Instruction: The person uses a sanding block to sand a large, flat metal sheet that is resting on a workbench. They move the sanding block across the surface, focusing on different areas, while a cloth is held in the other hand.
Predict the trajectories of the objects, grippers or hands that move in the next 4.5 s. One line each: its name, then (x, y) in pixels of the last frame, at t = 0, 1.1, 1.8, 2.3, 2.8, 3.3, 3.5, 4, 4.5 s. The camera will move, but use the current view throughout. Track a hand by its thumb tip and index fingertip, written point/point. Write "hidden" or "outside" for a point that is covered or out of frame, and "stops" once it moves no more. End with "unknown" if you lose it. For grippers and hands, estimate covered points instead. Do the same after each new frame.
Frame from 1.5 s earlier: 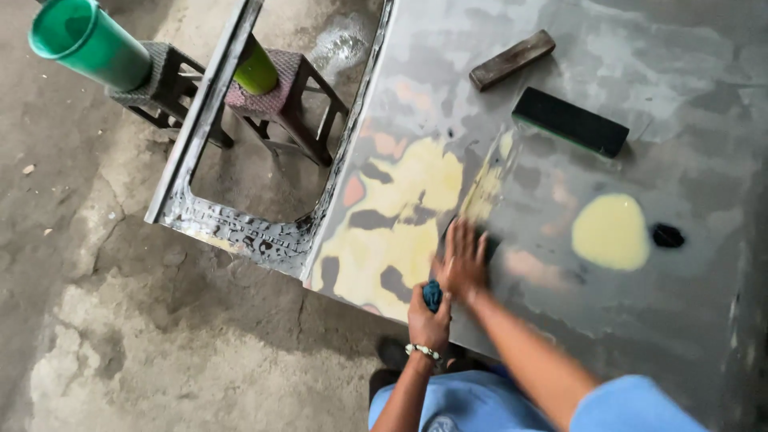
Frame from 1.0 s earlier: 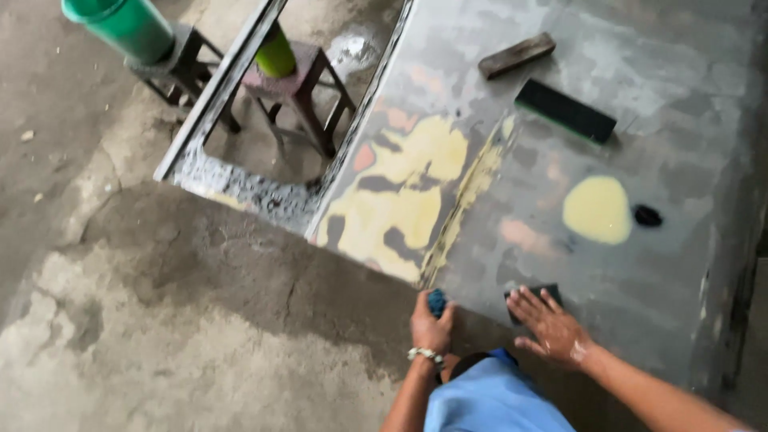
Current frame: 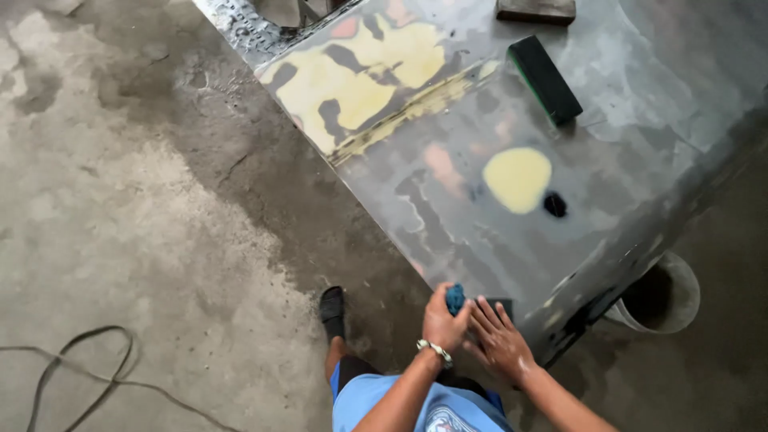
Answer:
dark sandpaper pad: (493, 313) (500, 297) (543, 287) (517, 301) (509, 308) (500, 316) (494, 318) (519, 320) (489, 291)
blue cloth: (455, 299) (475, 295) (506, 324) (500, 332) (485, 326) (469, 312) (467, 303) (484, 306) (494, 264)
left hand: (469, 299)/(453, 287) (490, 301)/(476, 288) (521, 333)/(508, 314) (512, 342)/(504, 315) (501, 334)/(485, 314) (485, 320)/(477, 308) (484, 307)/(476, 296) (499, 306)/(493, 304) (511, 270)/(501, 261)
right hand: (469, 346)/(467, 312) (470, 310)/(476, 279) (509, 295)/(532, 272) (485, 307)/(511, 283) (484, 353)/(482, 342) (519, 319)/(518, 294) (524, 340)/(544, 305) (525, 331)/(521, 303) (455, 303)/(458, 287)

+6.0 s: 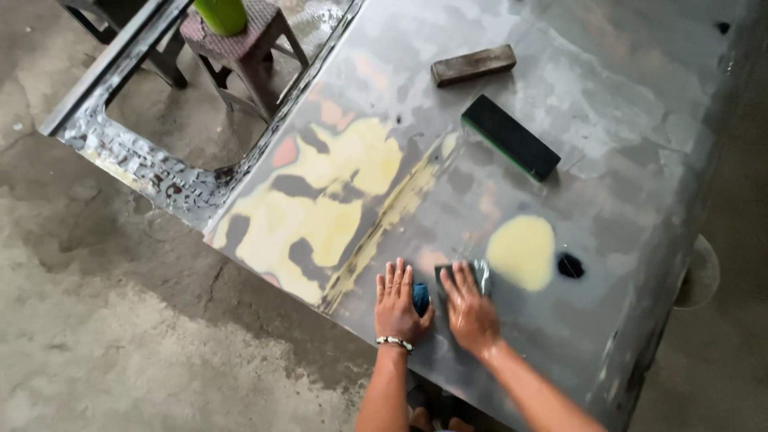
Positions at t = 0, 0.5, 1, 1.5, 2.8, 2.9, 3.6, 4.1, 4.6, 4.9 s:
dark sandpaper pad: (463, 280) (482, 226) (471, 203) (442, 217) (432, 224) (441, 191) (420, 208) (422, 199) (426, 211) (435, 183)
blue cloth: (420, 298) (421, 297) (424, 295) (427, 294) (432, 293) stops
left hand: (429, 303)/(408, 265) (429, 305)/(409, 266) (433, 301)/(413, 264) (438, 302)/(411, 258) (440, 300)/(411, 257) stops
right hand: (449, 299)/(444, 270) (465, 240)/(465, 215) (451, 218)/(453, 194) (429, 236)/(421, 212) (420, 246)/(417, 221) (427, 216)/(426, 191) (404, 233)/(398, 210) (406, 218)/(416, 188) (410, 237)/(425, 199) (408, 212)/(429, 175)

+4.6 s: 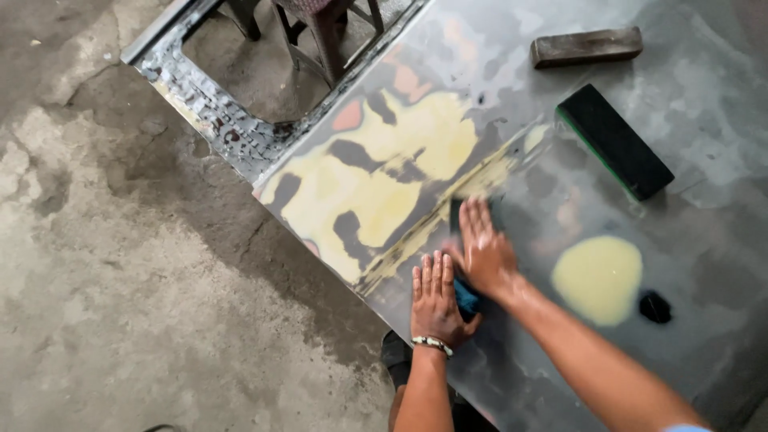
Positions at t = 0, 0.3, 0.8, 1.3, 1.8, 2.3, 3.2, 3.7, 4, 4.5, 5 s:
dark sandpaper pad: (475, 215) (492, 186) (499, 230) (499, 249) (509, 240) (545, 220) (431, 253) (406, 253) (399, 288) (524, 397) (493, 355)
blue cloth: (467, 299) (467, 302) (465, 297) (464, 299) (466, 302) (465, 299) (443, 311) (439, 286) (447, 293) (580, 411) (544, 363)
left hand: (480, 316)/(446, 257) (480, 316)/(446, 259) (476, 314)/(450, 261) (476, 315)/(448, 261) (476, 315)/(448, 261) (476, 315)/(449, 261) (457, 306)/(442, 287) (450, 276)/(442, 279) (459, 286)/(433, 285) (599, 414)/(562, 397) (558, 371)/(527, 356)
right hand: (452, 240)/(477, 201) (455, 213)/(486, 175) (467, 257)/(495, 220) (465, 277)/(491, 236) (477, 276)/(499, 232) (495, 240)/(533, 201) (398, 292)/(411, 249) (378, 285)/(399, 241) (386, 331)/(383, 284) outside/(502, 394) (477, 406)/(474, 354)

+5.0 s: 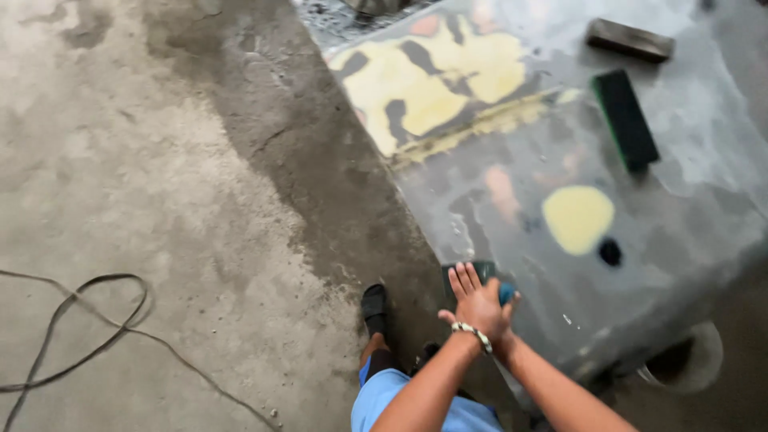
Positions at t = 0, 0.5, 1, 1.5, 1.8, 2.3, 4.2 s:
dark sandpaper pad: (467, 280) (405, 175) (431, 253) (403, 189) (435, 252) (496, 353) (504, 363)
blue cloth: (505, 294) (434, 177) (464, 265) (417, 208) (459, 271) (543, 392) (534, 396)
left hand: (515, 301)/(493, 288) (444, 179)/(425, 172) (475, 265)/(455, 257) (429, 205)/(395, 180) (472, 273)/(434, 245) (558, 410)/(537, 390) (544, 414)/(523, 366)
right hand: (439, 317)/(453, 273) (401, 258)/(409, 215) (411, 295)/(416, 252) (413, 300)/(413, 262) (455, 339)/(453, 308) (505, 394)/(497, 370) (513, 393)/(498, 362)

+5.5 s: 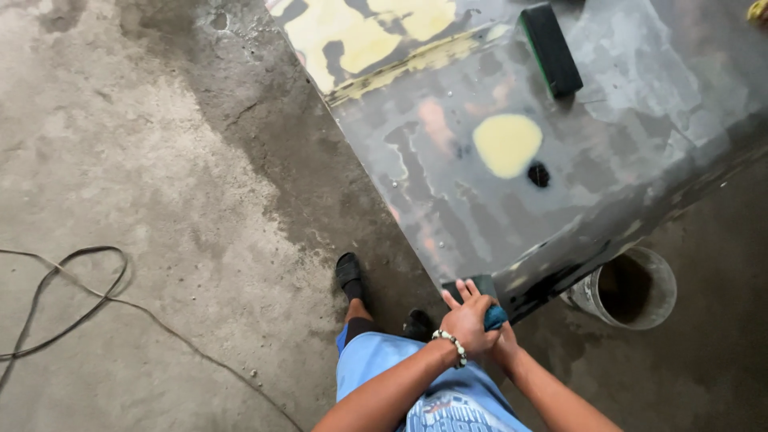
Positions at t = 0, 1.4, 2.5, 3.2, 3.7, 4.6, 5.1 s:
dark sandpaper pad: (468, 292) (482, 295) (472, 285) (437, 228) (416, 182) (381, 108) (355, 54)
blue cloth: (494, 317) (496, 330) (474, 326) (442, 276) (397, 209) (361, 148) (338, 79)
left hand: (494, 331)/(495, 308) (498, 340)/(495, 315) (481, 339)/(473, 314) (451, 288)/(439, 264) (403, 217)/(397, 198) (368, 154)/(361, 139) (345, 83)/(338, 70)
right hand: (451, 321)/(445, 288) (457, 318)/(458, 283) (459, 307)/(450, 280) (413, 260)/(414, 224) (400, 214)/(395, 178) (354, 137)/(360, 103) (329, 84)/(335, 53)

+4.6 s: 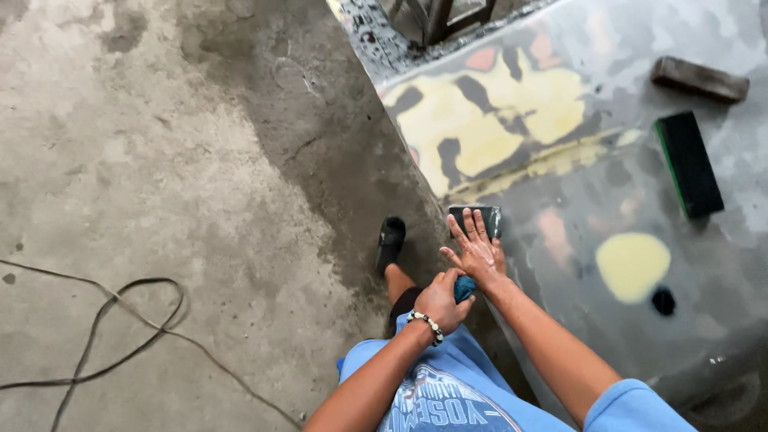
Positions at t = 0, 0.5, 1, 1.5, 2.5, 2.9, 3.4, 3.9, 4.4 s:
dark sandpaper pad: (474, 223) (443, 157) (431, 130) (436, 144) (433, 128) (437, 112) (451, 87) (412, 122) (453, 93)
blue cloth: (463, 287) (435, 204) (409, 177) (413, 154) (410, 143) (413, 137) (401, 127) (393, 138) (394, 134)
left hand: (473, 298)/(462, 275) (445, 212)/(434, 191) (418, 177)/(410, 163) (423, 157)/(416, 141) (418, 142)/(411, 129) (420, 141)/(414, 127) (408, 132)/(403, 121) (397, 141)/(394, 129) (402, 141)/(396, 131)
right hand: (443, 252)/(451, 216) (414, 188)/(420, 153) (400, 156)/(409, 122) (433, 160)/(424, 130) (426, 145)/(423, 116) (410, 132)/(420, 106) (413, 116)/(425, 101) (402, 137)/(399, 130) (425, 115)/(427, 105)

